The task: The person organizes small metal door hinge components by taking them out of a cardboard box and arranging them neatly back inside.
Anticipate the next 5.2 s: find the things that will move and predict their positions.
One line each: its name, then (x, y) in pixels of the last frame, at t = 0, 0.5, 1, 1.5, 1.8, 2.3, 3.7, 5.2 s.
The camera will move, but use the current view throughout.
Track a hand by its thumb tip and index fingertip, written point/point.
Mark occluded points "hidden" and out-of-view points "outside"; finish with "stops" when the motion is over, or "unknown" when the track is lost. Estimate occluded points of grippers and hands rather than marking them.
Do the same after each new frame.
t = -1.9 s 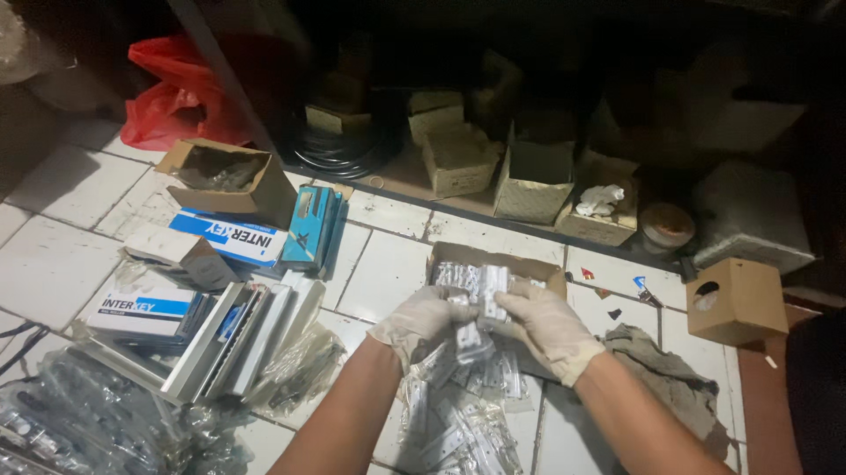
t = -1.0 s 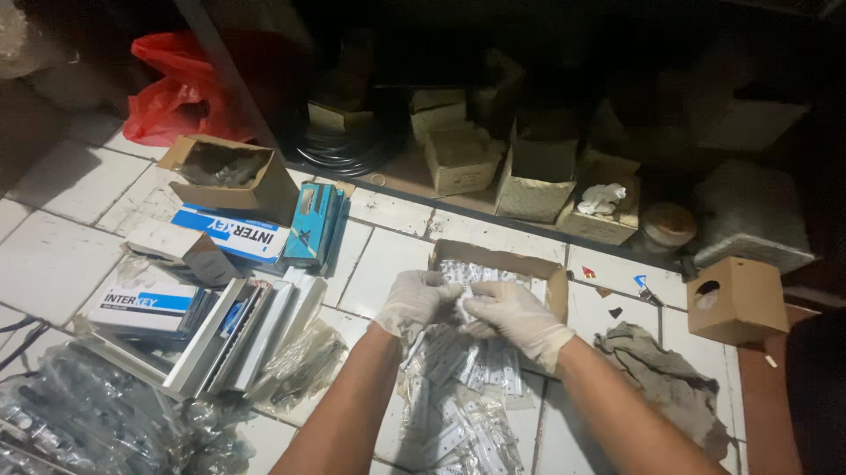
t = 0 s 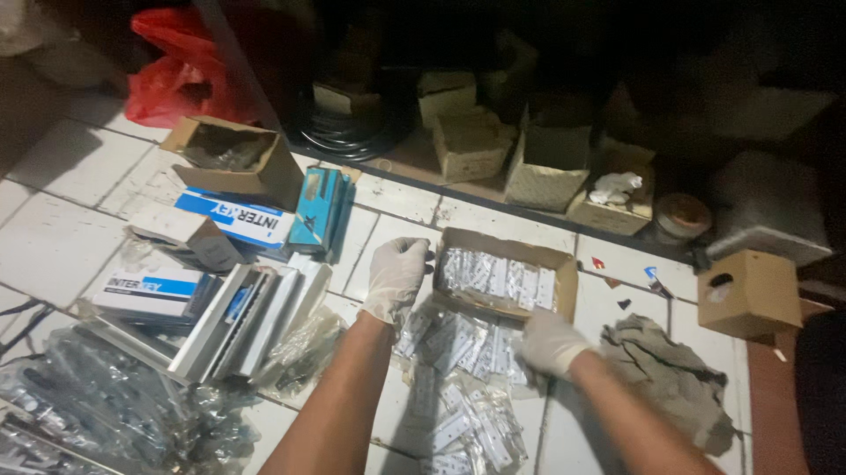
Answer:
bunch of bagged metal hinges: (510, 356) (502, 346) (474, 292) (460, 288) (456, 278) (506, 285) (484, 291) hidden
left hand: (429, 251)/(429, 253) (449, 263)/(453, 276) (466, 252)/(477, 274) (479, 265)/(472, 280) (482, 277)/(471, 284) (542, 309)/(526, 305) (484, 293)/(477, 297) (436, 273)/(430, 297)
right hand: (506, 363)/(523, 377) (499, 340)/(507, 363) (489, 301)/(485, 318) (485, 370)/(498, 347) (508, 363)/(490, 334) (512, 268)/(506, 282) (482, 288)/(478, 288) (475, 385)/(479, 390)

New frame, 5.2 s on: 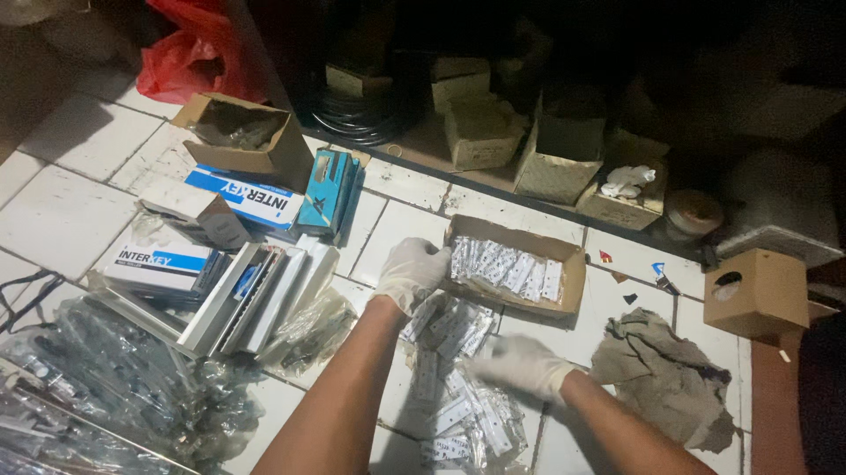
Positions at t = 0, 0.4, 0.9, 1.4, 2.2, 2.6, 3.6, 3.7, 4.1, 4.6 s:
bunch of bagged metal hinges: (473, 364) (475, 383) (518, 266) (511, 259) (512, 277) (518, 276) hidden hidden hidden hidden
bunch of bagged metal hinges: hidden hidden hidden hidden hidden hidden (472, 327) (472, 327) (455, 322) (506, 286)
left hand: (447, 256)/(440, 280) (454, 254)/(450, 271) (521, 236)/(516, 263) (477, 236)/(486, 260) (503, 252)/(485, 257) (504, 264)/(489, 260) (449, 228)/(449, 244) (447, 229)/(447, 244) (447, 230)/(448, 242) (515, 247)/(500, 284)
right hand: (482, 369)/(485, 373) (491, 410)/(503, 408) (516, 264)/(518, 278) (559, 229)/(546, 253) (556, 297)/(561, 298) (548, 269)/(549, 281) (506, 321)/(508, 323) (477, 346)/(473, 344) (466, 338)/(467, 335) (500, 306)/(500, 301)

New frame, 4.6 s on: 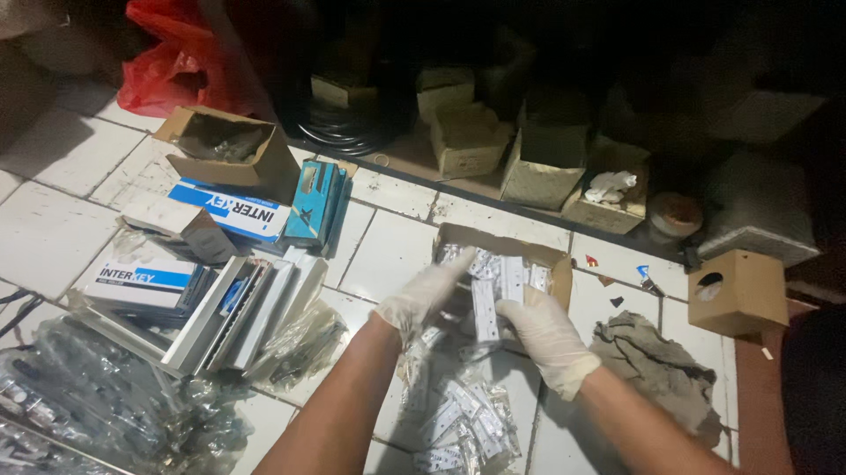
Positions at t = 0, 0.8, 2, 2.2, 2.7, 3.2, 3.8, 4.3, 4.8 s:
bunch of bagged metal hinges: (494, 298) (510, 272) (462, 275) (498, 274) (486, 278) hidden hidden hidden hidden
bunch of bagged metal hinges: hidden (481, 346) (481, 346) (481, 346) (481, 346) (474, 348) (492, 277) (496, 274) (478, 274)
left hand: (501, 260)/(488, 296) (424, 237)/(433, 247) (446, 254)/(443, 252) (412, 239)/(414, 240) (412, 239)/(416, 242) (414, 240)/(422, 246) (492, 271)/(485, 271) (480, 246)/(479, 256) (451, 260)/(447, 259)
right hand: (489, 317)/(489, 313) (579, 262)/(569, 265) (473, 275)/(476, 273) (499, 278)/(506, 279) (482, 283)/(478, 292) (480, 361)/(478, 366) (511, 274)/(504, 270) (534, 265)/(520, 267) (507, 277)/(519, 284)

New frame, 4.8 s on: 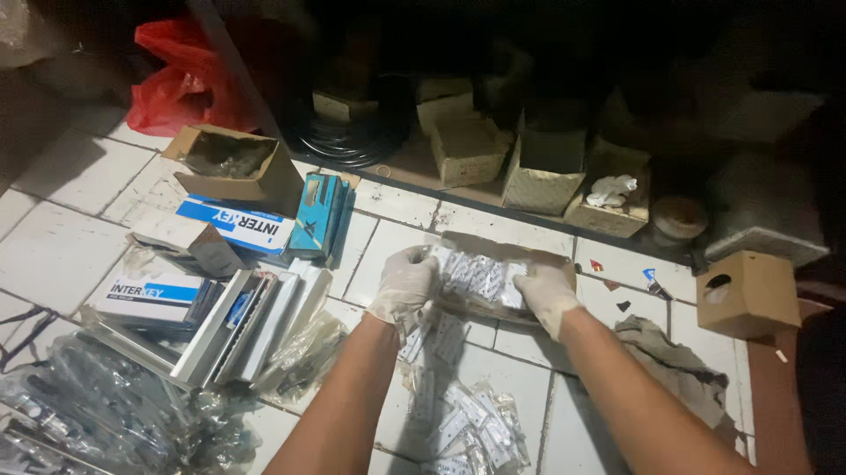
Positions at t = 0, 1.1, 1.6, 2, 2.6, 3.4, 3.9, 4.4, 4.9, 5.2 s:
bunch of bagged metal hinges: (448, 338) (448, 338) (446, 332) (497, 293) (500, 280) (486, 271) (538, 286) hidden hidden hidden
bunch of bagged metal hinges: (414, 340) (414, 340) (414, 340) (414, 340) (414, 340) (414, 340) (414, 340) (414, 340) (420, 323) (443, 312)
left hand: (451, 264)/(448, 263) (422, 251)/(424, 256) (426, 252)/(428, 257) (507, 268)/(500, 282) (498, 258)/(487, 266) (487, 285)/(467, 281) (422, 261)/(423, 272) (398, 275)/(394, 276) (431, 337)/(426, 339) (460, 333)/(441, 328)
right hand: (508, 279)/(520, 286) (458, 337)/(456, 335) (457, 359)/(458, 348) (491, 278)/(493, 272) (534, 258)/(525, 282) (499, 266)/(498, 273) (533, 290)/(537, 299) (467, 324)/(472, 329) (466, 348)/(470, 345) (470, 313)/(466, 322)

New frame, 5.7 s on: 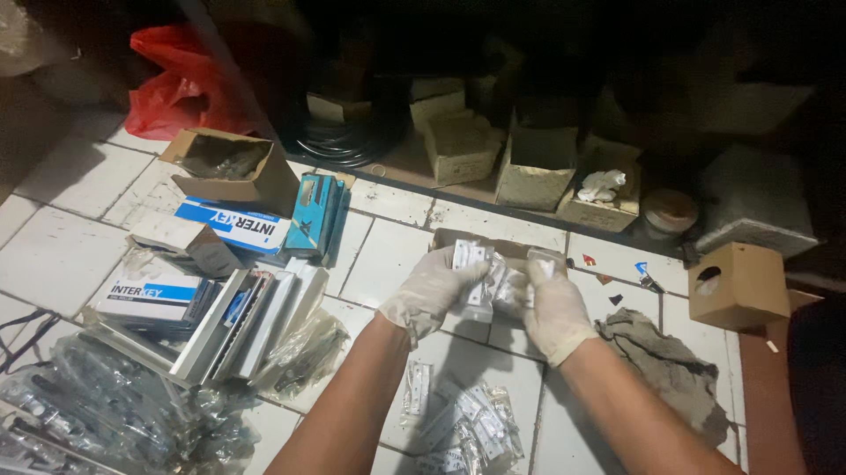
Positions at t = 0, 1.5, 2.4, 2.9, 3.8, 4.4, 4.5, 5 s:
bunch of bagged metal hinges: (500, 280) (499, 272) (536, 286) hidden hidden hidden hidden hidden
bunch of bagged metal hinges: (418, 389) (418, 389) (418, 389) (418, 389) (448, 376) (506, 271) (502, 256) (476, 261)
left hand: (502, 275)/(488, 279) (470, 267)/(468, 270) (450, 269)/(441, 286) (411, 253)/(413, 278) (435, 257)/(433, 277) (474, 246)/(478, 249) (460, 236)/(462, 235) (423, 230)/(424, 247)
right hand: (511, 286)/(518, 280) (552, 289)/(558, 290) (532, 289)/(546, 308) (451, 383)/(439, 389) (446, 383)/(450, 403) (538, 247)/(533, 263) (572, 227)/(558, 253) (528, 276)/(533, 284)

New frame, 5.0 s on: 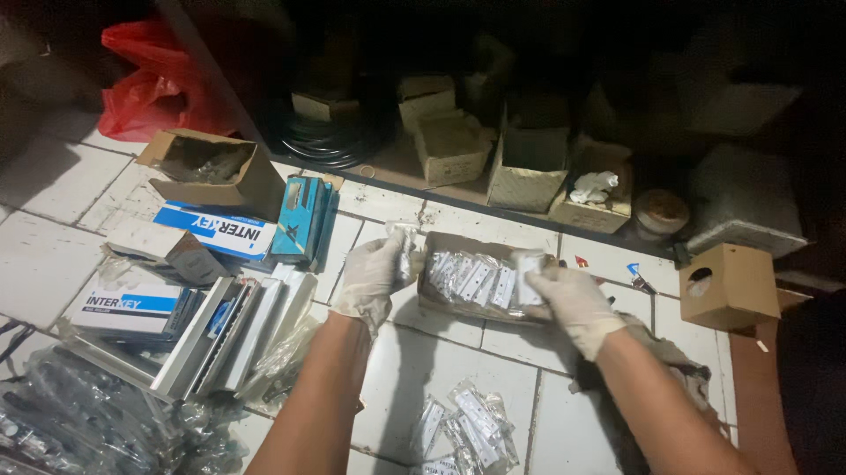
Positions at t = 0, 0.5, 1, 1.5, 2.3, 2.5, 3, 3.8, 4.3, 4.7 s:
bunch of bagged metal hinges: (469, 267) (443, 263) (482, 282) (465, 276) hidden hidden hidden hidden hidden hidden
bunch of bagged metal hinges: (428, 426) (428, 426) (428, 426) (428, 426) (443, 296) (439, 290) (420, 265) (452, 286) (431, 266) (437, 272)
bunch of bagged metal hinges: (476, 412) (476, 412) (476, 412) (476, 412) (476, 412) (476, 412) (475, 390) (495, 284) (485, 276) (500, 294)
left hand: (414, 235)/(416, 251) (434, 275)/(429, 277) (408, 254)/(415, 278) (415, 248)/(417, 269) (428, 234)/(445, 273) (448, 252)/(460, 268) (427, 236)/(436, 263) (464, 262)/(470, 268) (443, 259)/(439, 262) (454, 289)/(448, 290)
right hand: (522, 281)/(527, 288) (455, 260)/(454, 271) (477, 280)/(490, 284) (461, 300)/(472, 299) (438, 290)/(439, 284) (484, 286)/(480, 321) (461, 379)/(471, 385) (495, 283)/(486, 287) (480, 286)/(488, 289) (486, 288)/(497, 291)

